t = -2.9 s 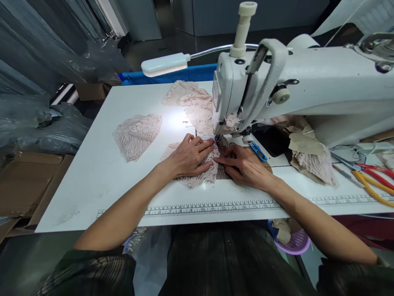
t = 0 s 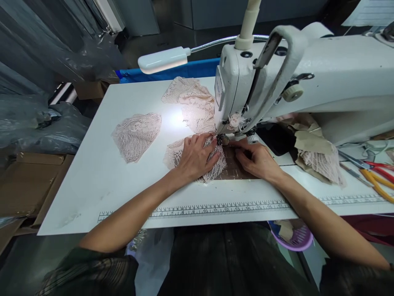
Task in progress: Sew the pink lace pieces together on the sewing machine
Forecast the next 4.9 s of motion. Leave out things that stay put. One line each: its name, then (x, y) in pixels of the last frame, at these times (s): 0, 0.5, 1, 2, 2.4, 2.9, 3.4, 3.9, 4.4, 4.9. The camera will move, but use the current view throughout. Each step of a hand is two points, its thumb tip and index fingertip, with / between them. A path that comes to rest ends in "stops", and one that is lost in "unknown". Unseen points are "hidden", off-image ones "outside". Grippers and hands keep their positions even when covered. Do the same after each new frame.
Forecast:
pink lace piece: (197, 159) (201, 154) (199, 139) (198, 149) (199, 151) (199, 151) (199, 152) (198, 152) (196, 152) (193, 151)
left hand: (219, 153)/(217, 141) (204, 135)/(204, 128) (204, 143)/(203, 148) (216, 162)/(217, 162) (215, 169)/(220, 166) (215, 169)/(219, 165) (216, 167)/(219, 166) (216, 171)/(221, 166) (220, 175)/(220, 166) (217, 173)/(219, 161)
right hand: (238, 153)/(230, 151) (233, 161)/(218, 152) (232, 163)/(220, 155) (235, 171)/(219, 169) (234, 171)/(219, 170) (238, 169)/(224, 165) (236, 166)/(221, 161) (235, 166)/(220, 161) (234, 165)/(220, 161) (232, 160)/(220, 155)

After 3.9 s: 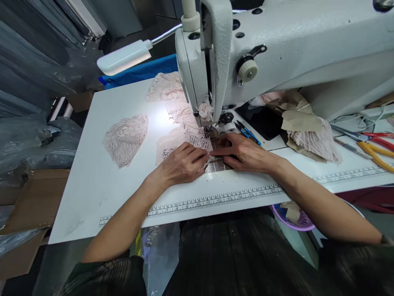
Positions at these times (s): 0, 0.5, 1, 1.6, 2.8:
pink lace piece: (185, 148) (183, 149) (181, 148) (180, 145) (177, 136)
left hand: (205, 165)/(209, 159) (209, 169)/(209, 160) (206, 167)/(208, 154) (205, 160)/(207, 146) (203, 154)/(205, 136)
right hand: (224, 157)/(209, 154) (223, 156)/(209, 155) (221, 152)/(209, 148) (219, 150)/(208, 141) (221, 136)/(229, 140)

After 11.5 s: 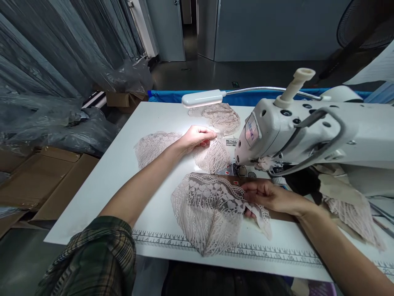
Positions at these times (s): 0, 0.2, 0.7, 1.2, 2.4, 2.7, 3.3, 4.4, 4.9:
pink lace piece: (212, 155) (213, 155) (214, 155) (213, 157) (205, 157) (203, 157) (205, 162) (211, 163) (214, 154)
left hand: (219, 138)/(214, 139) (219, 138)/(213, 139) (218, 139)/(217, 135) (208, 146)/(206, 147) (205, 153)/(200, 153) (205, 153)/(201, 154) (207, 157)/(202, 155) (207, 155)/(198, 159) (206, 155)/(208, 151)
right hand: (243, 197)/(238, 203) (244, 197)/(238, 203) (244, 198)/(238, 204) (241, 196)/(234, 186) unknown

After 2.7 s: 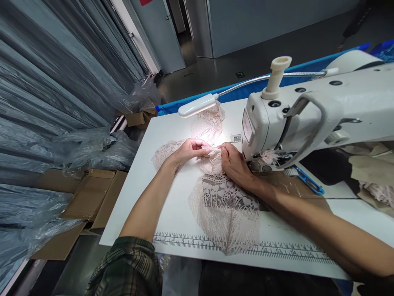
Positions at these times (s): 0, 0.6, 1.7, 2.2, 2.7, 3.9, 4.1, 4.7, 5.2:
pink lace piece: (212, 158) (214, 163) (220, 163) (224, 154) (231, 145) stops
pink lace piece: (226, 211) (226, 211) (231, 208) (226, 206) (230, 205) (227, 192) (225, 194) (221, 191) (221, 191)
left hand: (212, 154)/(209, 155) (215, 158)/(210, 157) (214, 156)/(207, 161) (215, 155)/(217, 151) (235, 150)/(239, 150) (250, 217)/(255, 187) (249, 201)/(254, 190) (245, 201)/(251, 200) (246, 202)/(251, 202)
right hand: (222, 152)/(213, 152) (227, 160)/(224, 162) (232, 222)/(215, 208) (274, 197)/(261, 187) (292, 187)/(281, 182) (271, 190)/(271, 187) (264, 195)/(258, 191) (262, 190)/(247, 179) (263, 189)/(249, 179)

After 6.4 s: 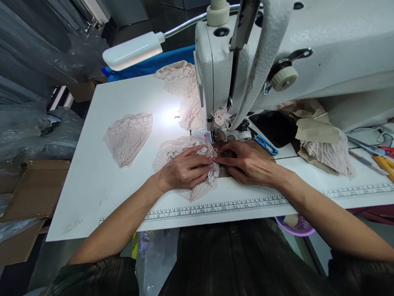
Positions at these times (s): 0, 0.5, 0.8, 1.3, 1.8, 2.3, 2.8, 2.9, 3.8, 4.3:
pink lace piece: (188, 167) (189, 169) (189, 169) (188, 168) (189, 158) (189, 158) (188, 160) (188, 159) (187, 159) (189, 155)
left hand: (207, 174)/(211, 173) (212, 163)/(211, 152) (210, 162)/(211, 151) (211, 163)/(212, 151) (209, 156)/(213, 144) (209, 157)/(213, 145) (208, 159)/(214, 147) (208, 159)/(214, 147) (208, 158)/(213, 148) (209, 152)/(212, 141)
right hand: (227, 166)/(212, 164) (225, 167)/(213, 165) (225, 167)/(212, 165) (223, 169)/(212, 164) (224, 163)/(213, 160) (224, 162)/(213, 159) (223, 162)/(210, 159) (223, 163)/(210, 159) (222, 163)/(211, 158) (223, 157)/(211, 150)

